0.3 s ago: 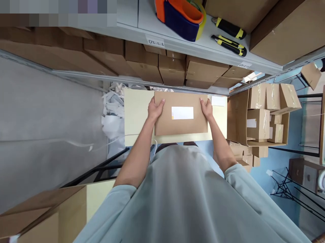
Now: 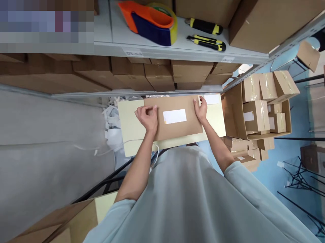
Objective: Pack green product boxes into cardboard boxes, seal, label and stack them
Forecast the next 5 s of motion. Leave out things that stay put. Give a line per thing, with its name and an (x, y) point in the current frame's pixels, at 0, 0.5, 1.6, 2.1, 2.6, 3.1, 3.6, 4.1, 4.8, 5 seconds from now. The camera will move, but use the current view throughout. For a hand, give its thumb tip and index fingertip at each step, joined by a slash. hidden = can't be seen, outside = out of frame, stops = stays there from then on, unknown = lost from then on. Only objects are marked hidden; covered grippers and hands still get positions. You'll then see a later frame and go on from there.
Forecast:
white label with yellow corner mark: (212, 99) (212, 99) (212, 99) (211, 98) (216, 101) (216, 100) (209, 95) (204, 97) (217, 106) (210, 121)
left hand: (155, 106)/(152, 108) (194, 110)/(195, 111) (203, 103)/(201, 106) (208, 103)/(206, 104) (210, 101)/(208, 102) (209, 101)/(207, 102) (202, 96)/(197, 92) (199, 97)/(195, 91) (204, 107)/(196, 100) (200, 119)/(193, 109)
right hand: (196, 98)/(199, 96) (213, 110)/(211, 109) (205, 103)/(201, 103) (207, 100)/(209, 99) (213, 101)/(213, 104) (215, 100)/(213, 102) (206, 101)/(203, 99) (204, 102)/(200, 96) (208, 96)/(204, 98) (209, 119)/(205, 121)

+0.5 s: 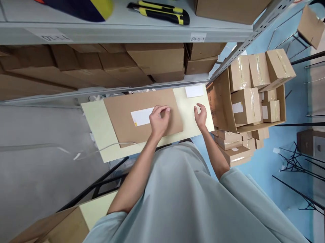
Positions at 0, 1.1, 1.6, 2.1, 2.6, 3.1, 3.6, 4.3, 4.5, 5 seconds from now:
white label with yellow corner mark: (194, 91) (194, 91) (194, 90) (198, 93) (198, 93) (188, 87) (184, 90) (183, 104) (168, 128) (94, 186)
left hand: (168, 108)/(170, 109) (181, 98)/(180, 101) (187, 97)/(185, 98) (192, 94)/(190, 96) (191, 94)/(190, 95) (183, 89)/(177, 84) (179, 90)/(173, 83) (172, 105)/(165, 96) (162, 123)/(159, 109) (93, 154)/(104, 151)
right hand: (196, 105)/(195, 104) (189, 96)/(185, 97) (191, 93)/(194, 91) (199, 93)/(199, 96) (201, 92)/(199, 94) (187, 95)/(184, 92) (188, 95)/(183, 88) (186, 88)/(184, 91) (177, 121)/(178, 122) (144, 158)/(159, 159)

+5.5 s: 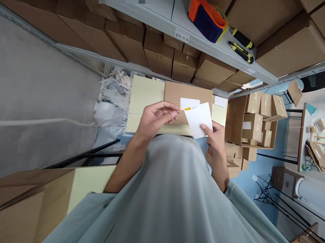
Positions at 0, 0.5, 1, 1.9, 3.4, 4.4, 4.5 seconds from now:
white label with yellow corner mark: (199, 120) (205, 116) (214, 115) (213, 106) (181, 115) (190, 98) (195, 99)
left hand: (179, 111)/(177, 111) (190, 114)/(185, 110) (203, 116)/(198, 111) (207, 117)/(199, 118) (172, 116)/(171, 117) (141, 94)/(137, 78) (149, 98)/(145, 80)
right hand: (200, 124)/(201, 130) (206, 120)/(204, 120) (216, 119)/(212, 116) (215, 111)/(209, 109) (192, 114)/(192, 118) (203, 104)/(204, 111) (207, 106)/(207, 113)

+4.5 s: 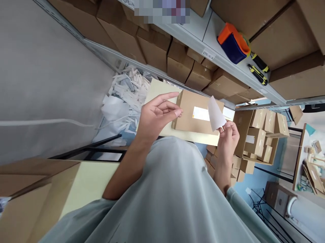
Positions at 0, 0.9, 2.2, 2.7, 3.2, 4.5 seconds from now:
white label with yellow corner mark: (216, 114) (237, 124) (238, 129) (239, 130) (238, 130) (242, 130)
left hand: (182, 111)/(179, 94) (232, 123)/(228, 106) (242, 130)/(237, 113) (236, 130)/(232, 112) (237, 128)/(229, 110) (231, 131)/(228, 113)
right hand: (227, 122)/(225, 128) (245, 127)/(241, 132) (248, 133)/(242, 137) (249, 134)/(243, 138) (249, 134)/(243, 139) (250, 138)/(245, 140)

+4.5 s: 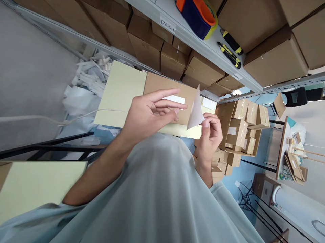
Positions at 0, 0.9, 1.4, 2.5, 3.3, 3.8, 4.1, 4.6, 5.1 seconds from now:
white label with yellow corner mark: (196, 111) (201, 116) (205, 103) (199, 107) (195, 113) (190, 99) (209, 112) (200, 108) (185, 104)
left hand: (182, 111)/(181, 91) (183, 120)/(183, 97) (180, 115)/(179, 94) (181, 109)/(178, 115) (192, 128)/(186, 129) (191, 124)/(186, 130) (144, 110)/(155, 142) (134, 103)/(147, 128) (167, 99)/(170, 103)
right hand: (205, 121)/(201, 124) (203, 129)/(201, 128) (221, 123)/(217, 125) (214, 117)/(211, 119) (210, 123)/(205, 124) (209, 122)/(204, 122) (221, 119)/(215, 121) (214, 117)/(209, 120) (184, 121)/(182, 122)

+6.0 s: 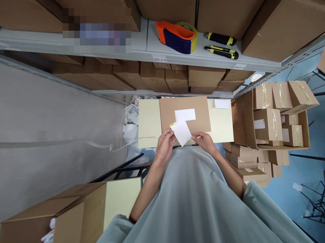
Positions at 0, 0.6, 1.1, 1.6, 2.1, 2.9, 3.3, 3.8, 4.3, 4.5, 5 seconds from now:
taped brown cardboard box: (185, 115) (185, 115) (185, 115) (185, 115) (185, 115) (185, 115) (185, 115) (185, 115) (182, 118) (189, 126) (227, 187)
white label with yellow corner mark: (181, 132) (189, 127) (186, 115) (185, 114) (185, 114) (185, 114) (185, 114) (185, 114) (183, 114) (193, 118) hidden
left hand: (174, 131)/(172, 132) (182, 128)/(178, 131) (183, 119)/(181, 124) (182, 118)/(180, 123) (178, 116)/(180, 115) (185, 118)/(184, 109) (183, 119)/(182, 110) (159, 126)/(151, 122) (158, 126)/(158, 124) (161, 126)/(165, 121) (215, 159)/(213, 146)
right hand: (190, 137)/(192, 138) (195, 129)/(201, 134) (193, 111)/(196, 115) (193, 111)/(194, 114) (193, 112)/(195, 111) (188, 115)/(188, 107) (189, 116)/(190, 107) (212, 120)/(216, 116) (208, 132)/(207, 127) (213, 154)/(214, 144) (248, 224)/(244, 202)

